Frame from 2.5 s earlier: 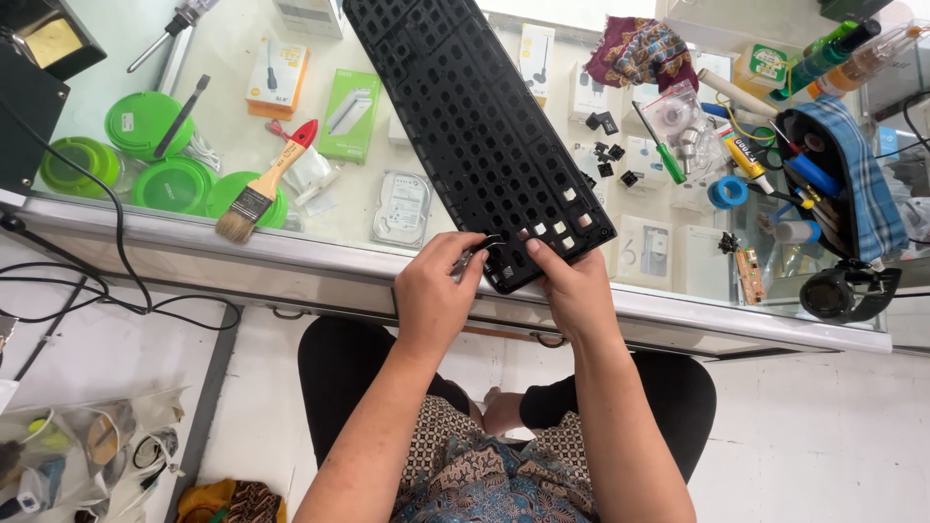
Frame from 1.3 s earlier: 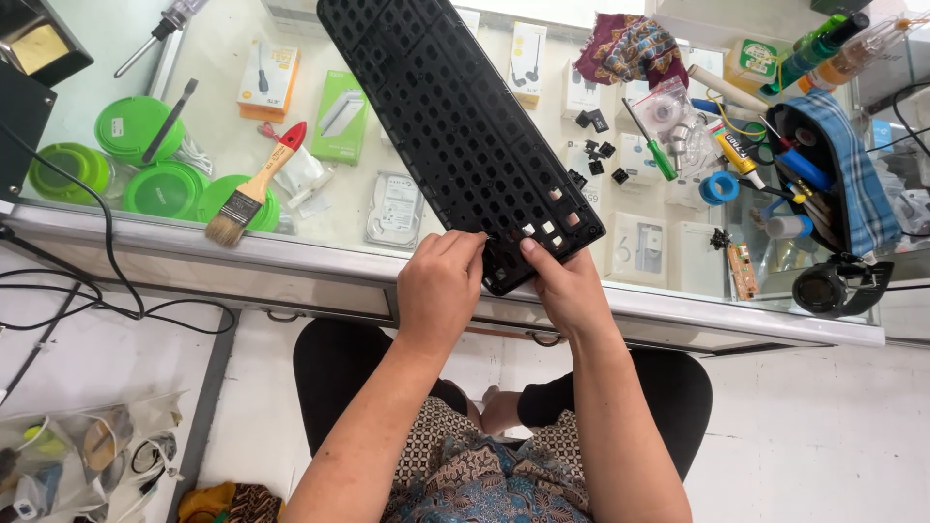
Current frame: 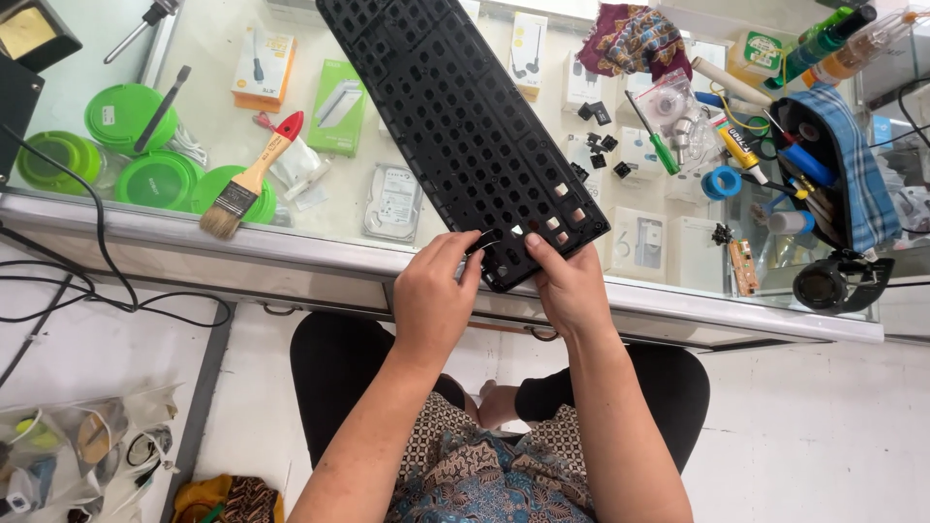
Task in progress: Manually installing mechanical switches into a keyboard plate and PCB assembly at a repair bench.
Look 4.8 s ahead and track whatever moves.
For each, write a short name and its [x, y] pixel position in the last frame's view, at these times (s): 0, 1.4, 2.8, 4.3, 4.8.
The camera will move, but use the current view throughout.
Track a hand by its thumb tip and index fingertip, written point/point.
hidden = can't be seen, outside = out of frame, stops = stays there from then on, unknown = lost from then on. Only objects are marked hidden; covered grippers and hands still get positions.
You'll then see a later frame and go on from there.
curved metal tweezers: [478, 243] [492, 238] [489, 241] [451, 259] [452, 251]
left hand: [479, 250]/[480, 233] [485, 248]/[491, 232] [483, 246]/[486, 228] [453, 262]/[452, 250] [456, 255]/[458, 245]
right hand: [522, 232]/[558, 190] [522, 235]/[555, 193] [520, 232]/[550, 189] [519, 232]/[528, 210] [500, 245]/[509, 217]

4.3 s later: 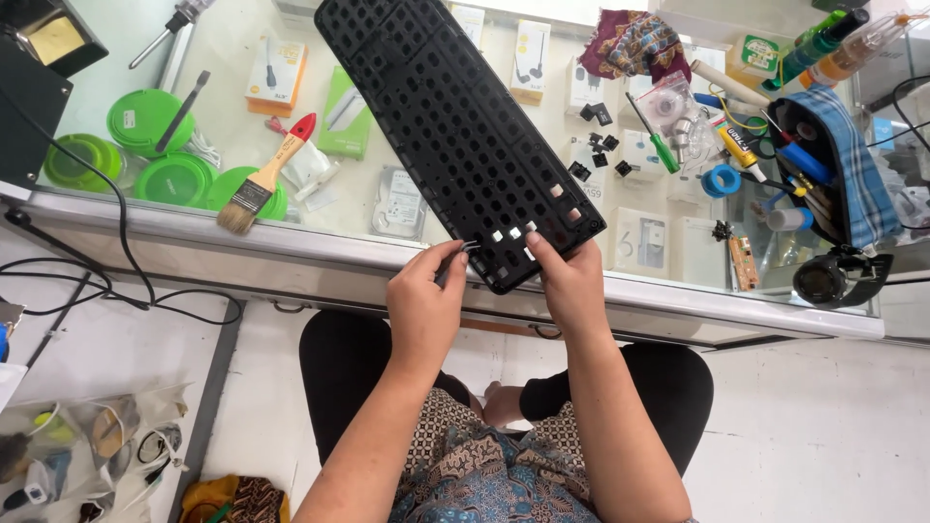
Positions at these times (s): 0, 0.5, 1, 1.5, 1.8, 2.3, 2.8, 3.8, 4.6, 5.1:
black keyboard frame: [452, 119] [474, 112] [474, 87] [473, 93] [472, 95] [472, 94] [466, 94] [471, 91] [459, 76] [476, 101]
curved metal tweezers: [459, 251] [460, 244] [475, 244] [487, 231] [493, 226] [499, 222] [490, 224] [471, 227] [478, 205] [486, 247]
left hand: [461, 255]/[460, 243] [464, 248]/[466, 239] [481, 245]/[481, 235] [494, 235]/[486, 222] [497, 231]/[491, 217] [499, 229]/[496, 216] [498, 232]/[506, 220] [480, 228]/[479, 217] [483, 214]/[486, 206] [498, 247]/[497, 234]
right hand: [524, 224]/[533, 203] [506, 238]/[514, 212] [547, 200]/[546, 179] [537, 204]/[542, 190] [536, 203]/[541, 192] [535, 203]/[539, 195] [537, 210]/[539, 197] [548, 203]/[541, 190] [544, 167]/[541, 171] [537, 216]/[542, 199]

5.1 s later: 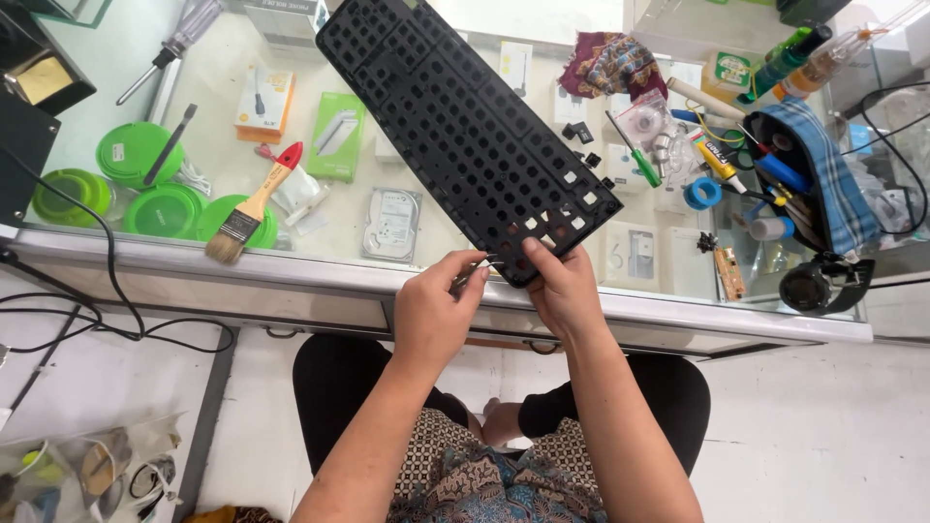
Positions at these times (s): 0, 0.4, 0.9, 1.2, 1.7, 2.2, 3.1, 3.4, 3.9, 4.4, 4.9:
curved metal tweezers: [474, 269] [472, 245] [481, 238] [481, 238] [480, 240] [487, 236] [473, 241] [493, 228] [497, 226] stops
left hand: [485, 268]/[484, 255] [475, 247]/[472, 232] [484, 243]/[479, 228] [482, 244]/[479, 229] [482, 245]/[480, 230] [485, 245]/[486, 228] [479, 244]/[474, 225] [495, 236]/[492, 217] [497, 233]/[496, 214] stops

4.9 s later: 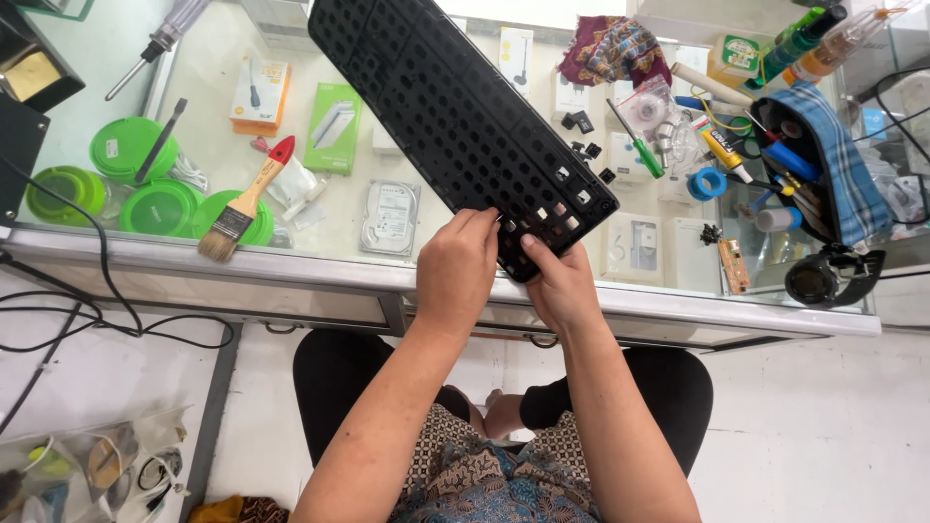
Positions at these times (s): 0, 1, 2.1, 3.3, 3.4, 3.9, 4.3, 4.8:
curved metal tweezers: [496, 219] [508, 218] [508, 216] [515, 216] [509, 215] [523, 210] stops
left hand: [494, 225]/[496, 211] [506, 226]/[505, 205] [507, 226]/[506, 203] [506, 228]/[508, 206] [506, 225]/[504, 201] [520, 218]/[518, 195] stops

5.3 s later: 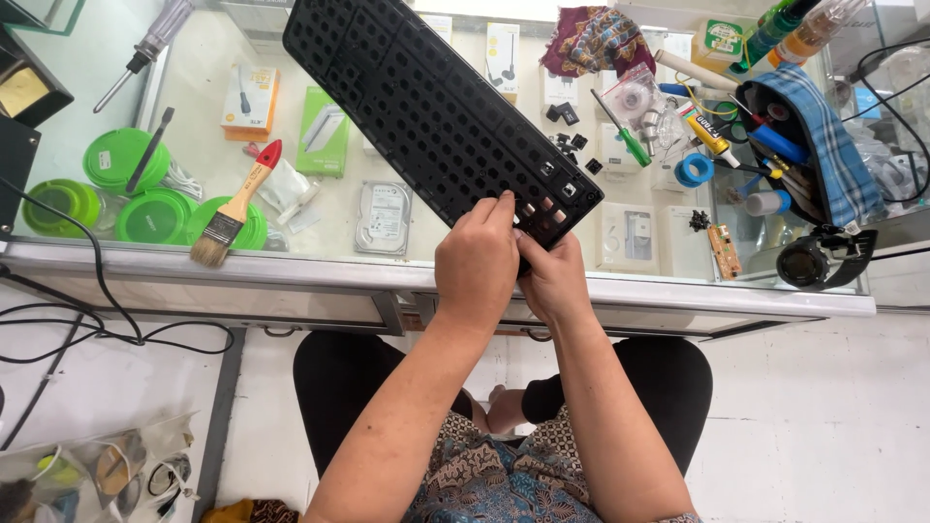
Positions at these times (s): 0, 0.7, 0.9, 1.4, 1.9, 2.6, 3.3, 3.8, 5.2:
left hand: [506, 226]/[508, 195] [510, 215]/[506, 190] [516, 211]/[514, 186] [523, 213]/[525, 189] [518, 210]/[524, 191] [523, 215]/[526, 191] [522, 216]/[524, 190] [527, 220]/[527, 190] [513, 227]/[521, 199]

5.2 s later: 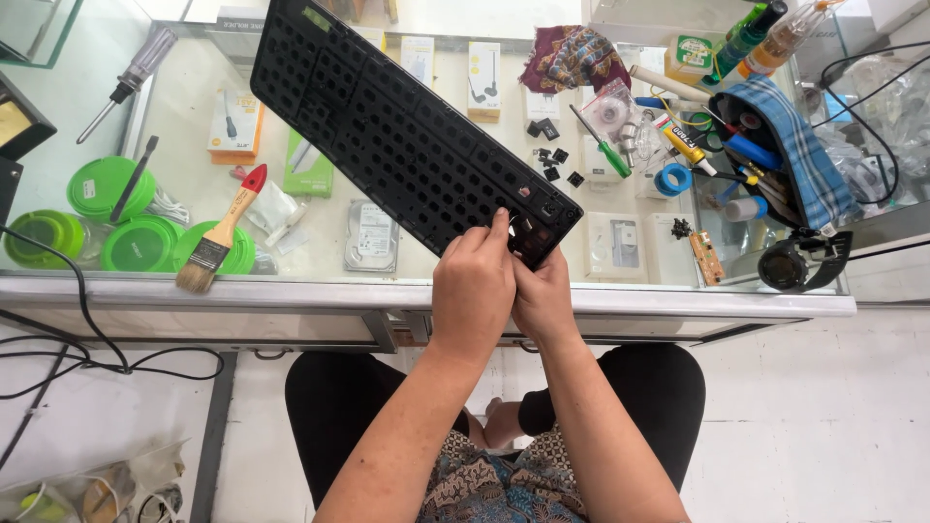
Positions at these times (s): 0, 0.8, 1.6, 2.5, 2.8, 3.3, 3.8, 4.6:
black keyboard frame: [407, 134] [407, 135] [407, 137] [410, 140] [409, 135] [405, 142] [409, 159] [399, 148]
curved metal tweezers: hidden hidden hidden [509, 227] [510, 224] [487, 226] [463, 228] [467, 226]
left hand: [497, 243]/[504, 215] [501, 248]/[503, 216] [498, 252]/[509, 208] [501, 249]/[505, 224] [496, 251]/[506, 218] [495, 254]/[511, 216] [456, 250]/[457, 220] [458, 244]/[465, 222]
right hand: [504, 250]/[513, 232] [505, 247]/[514, 227] [500, 246]/[509, 224] [508, 248]/[517, 230] [502, 248]/[512, 233] [506, 255]/[515, 231] [508, 244]/[529, 213] [495, 250]/[513, 222]

